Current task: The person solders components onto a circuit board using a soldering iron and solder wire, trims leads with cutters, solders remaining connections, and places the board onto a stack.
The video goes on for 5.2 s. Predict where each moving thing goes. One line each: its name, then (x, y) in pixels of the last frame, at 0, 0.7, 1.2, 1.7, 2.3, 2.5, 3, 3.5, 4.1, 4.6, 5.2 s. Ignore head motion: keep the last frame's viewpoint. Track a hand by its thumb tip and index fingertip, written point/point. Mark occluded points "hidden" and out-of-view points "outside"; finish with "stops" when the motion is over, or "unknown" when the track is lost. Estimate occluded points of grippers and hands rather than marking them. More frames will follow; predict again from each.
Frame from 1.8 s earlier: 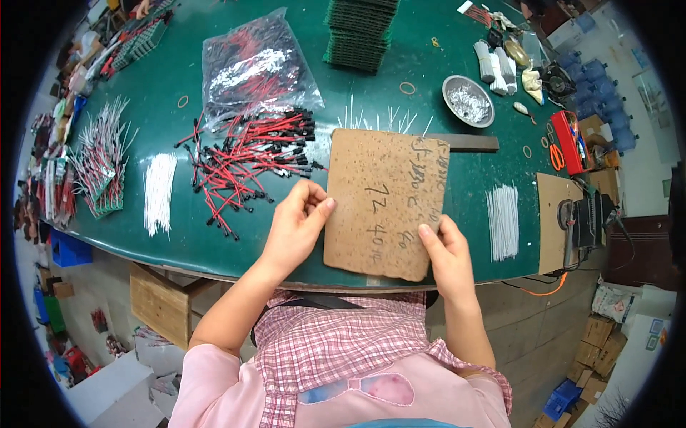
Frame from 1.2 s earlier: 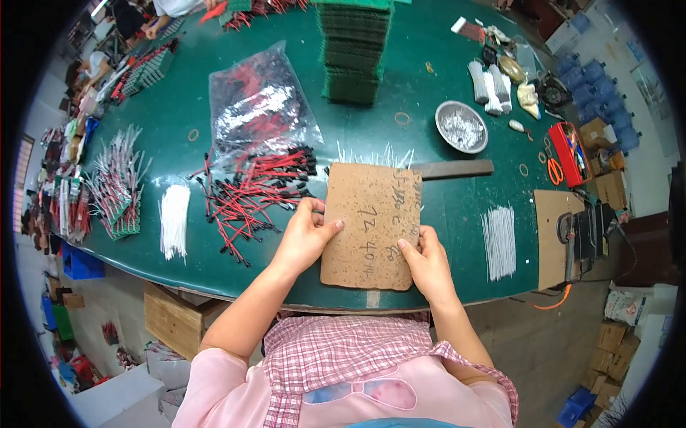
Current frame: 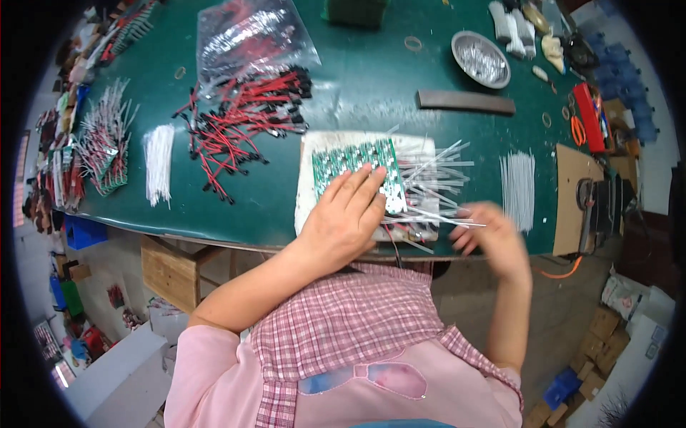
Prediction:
flat dark metal bar: (465, 102) (441, 148) (430, 188) (453, 182) stops
grey and orange soldering iron: (586, 219) (586, 219) (586, 219) (586, 219) (583, 209) (585, 210) (612, 211) (529, 105) (353, 150) (327, 234) (414, 135)
thin solder wire: hidden hidden hidden hidden hidden hidden (188, 288) (136, 315) (280, 185) (304, 241) (302, 197)
left hand: (366, 236)/(380, 199) (389, 243)/(378, 215) (389, 242)/(375, 222) (308, 259)/(305, 236) (274, 232)/(276, 244) (286, 228)/(289, 234) (142, 305)/(145, 298) (74, 346)/(65, 341) (250, 209)/(273, 197) (301, 254)/(299, 236) (245, 157)/(245, 162)
right hand: (471, 221)/(459, 217) (460, 161)/(454, 135) (444, 207)/(438, 174) (520, 174)/(528, 146) (587, 226)/(575, 210) (584, 222)/(579, 212) (618, 214)/(616, 205) (512, 83)/(510, 72) (340, 180)/(333, 165) (341, 241)/(331, 243) (420, 175)/(422, 162)

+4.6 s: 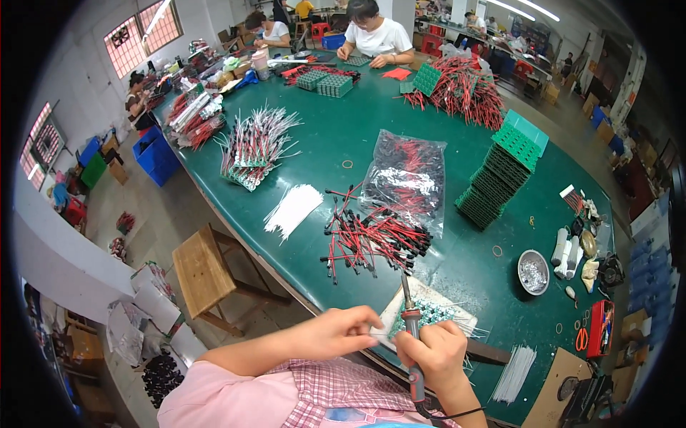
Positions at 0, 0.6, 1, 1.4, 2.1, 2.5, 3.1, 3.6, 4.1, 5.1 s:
grey and orange soldering iron: (413, 337) (480, 298) (495, 291) (457, 283) (448, 282) (445, 279) (447, 278) (461, 282) (456, 279) (466, 281)
thin solder wire: (379, 336) (390, 311) (396, 296) (401, 282) (402, 292) (402, 296) (404, 297) (405, 291) (413, 305) (423, 308)
left hand: (374, 342)/(375, 332) (383, 267)/(379, 269) (383, 267)/(382, 269) (393, 274)/(391, 277) (395, 285)/(393, 287) (396, 292)/(394, 292) (398, 292)/(396, 293) (398, 289)/(396, 289) (406, 302)/(405, 301) (414, 306)/(413, 304)
right hand: (404, 348)/(404, 344) (470, 330)/(472, 324) (522, 306)/(515, 293) (472, 298)/(470, 302) (451, 305)/(460, 304) (446, 305)/(455, 301) (449, 303)/(459, 301) (465, 304)/(473, 301) (456, 304)/(465, 301) (466, 305)/(474, 302)

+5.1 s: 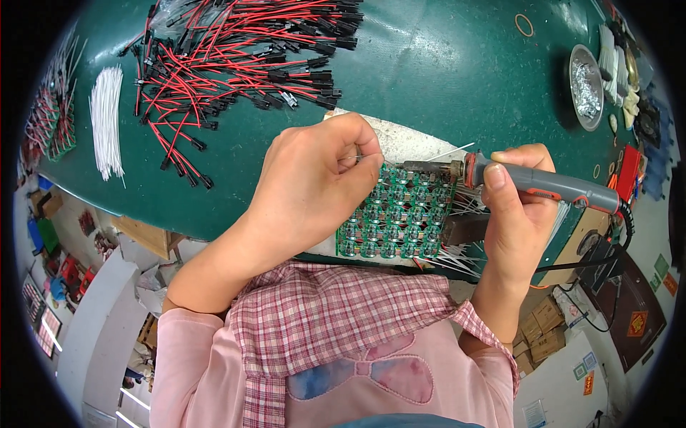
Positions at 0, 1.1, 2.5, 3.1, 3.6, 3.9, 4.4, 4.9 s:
grey and orange soldering iron: (508, 177) (520, 185) (532, 185) (532, 210) (526, 206) (524, 201) (530, 210) (520, 208)
thin solder wire: (390, 164) (407, 164) (427, 164) (424, 182) (431, 186) (423, 186) (416, 182) (395, 182)
left hand: (370, 161)/(366, 161) (386, 159)/(385, 160) (405, 153)/(403, 155) (402, 174)/(401, 174) (411, 181)/(413, 180) (401, 177)/(398, 178) (390, 176)/(388, 175) (371, 176)/(369, 178)
right hand: (487, 172)/(504, 160) (504, 179)/(516, 169) (522, 176)/(532, 171) (523, 200)/(530, 191) (514, 201)/(526, 192) (513, 195)/(522, 188) (517, 202)/(530, 194) (509, 202)/(522, 193)

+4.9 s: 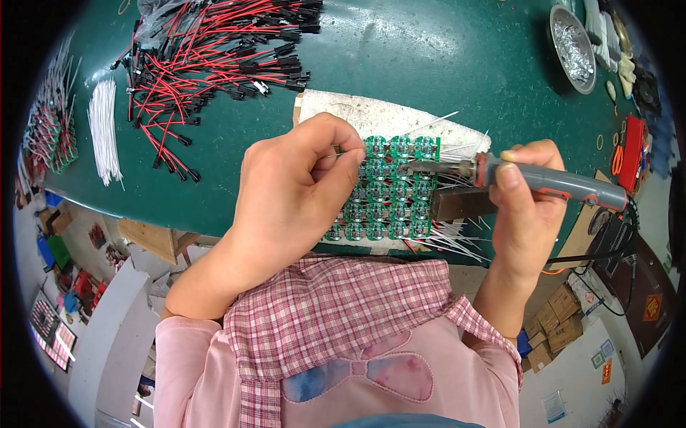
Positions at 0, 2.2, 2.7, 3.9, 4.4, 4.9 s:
grey and orange soldering iron: (514, 175) (496, 166) (472, 163) (452, 164) (441, 147) (443, 184)
thin solder wire: (375, 158) (339, 157) (331, 157) (310, 157) (322, 160) (314, 177)
left hand: (350, 155)/(347, 156) (314, 162)/(315, 157) (309, 157)/(306, 156) (288, 160)/(285, 159) (303, 163)/(301, 163) (296, 179)/(291, 180)
right hand: (500, 169)/(514, 159) (473, 163)/(490, 149) (448, 163)/(468, 148) (426, 165)/(449, 146) (414, 149)/(435, 133) (414, 188)/(438, 171)

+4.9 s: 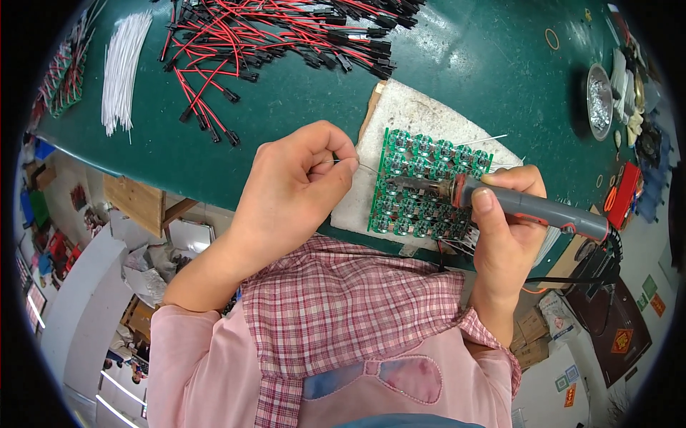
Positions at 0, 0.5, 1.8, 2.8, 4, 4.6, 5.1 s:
grey and orange soldering iron: (495, 198) (493, 188) (517, 203) (532, 212) (534, 215) (526, 201) (539, 208)
thin solder wire: (368, 168) (375, 170) (396, 172) (407, 173) (434, 181) (428, 179) (435, 177)
left hand: (348, 166)/(342, 167) (357, 171)/(357, 171) (369, 174)/(368, 174) (382, 166)/(382, 166) (414, 177)/(413, 174) stops
right hand: (471, 197)/(492, 186) (466, 186)/(485, 174) (498, 198)/(512, 190) (521, 203)/(534, 197) (519, 210)/(532, 201) (512, 197)/(524, 187) (527, 202)/(538, 196)

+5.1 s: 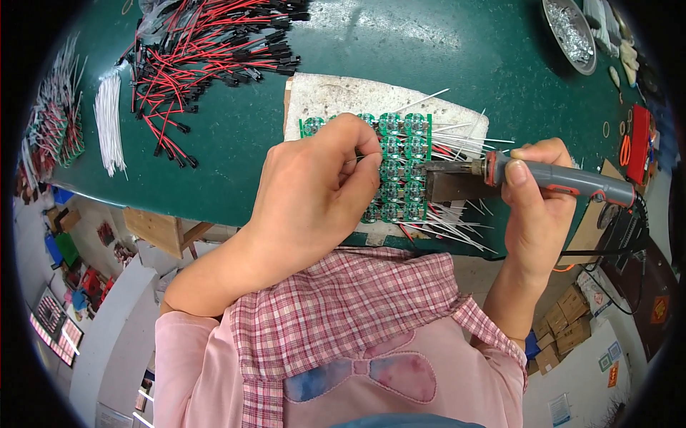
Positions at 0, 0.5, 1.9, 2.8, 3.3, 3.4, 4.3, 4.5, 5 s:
grey and orange soldering iron: (527, 173) (518, 166) (504, 179) (513, 178) (507, 180) (507, 176) (488, 171) (490, 172) (500, 179)
thin solder wire: (393, 160) (402, 160) (390, 171) (366, 164) (376, 170) (378, 170) (373, 169) (374, 169) (354, 167)
left hand: (368, 164)/(362, 160) (378, 162)/(374, 160) (362, 173)/(360, 172) (343, 168)/(339, 165) (348, 168)/(346, 167) (346, 169)/(344, 168) (352, 166)/(353, 164) (354, 167)/(354, 165) (335, 162)/(335, 160)
right hand: (510, 168)/(524, 158) (501, 161)/(514, 150) (484, 173)/(499, 163) (496, 170)/(510, 162) (484, 176)/(500, 166) (484, 169)/(498, 161) (468, 167)/(482, 158) (470, 168)/(484, 159) (482, 173)/(494, 165)

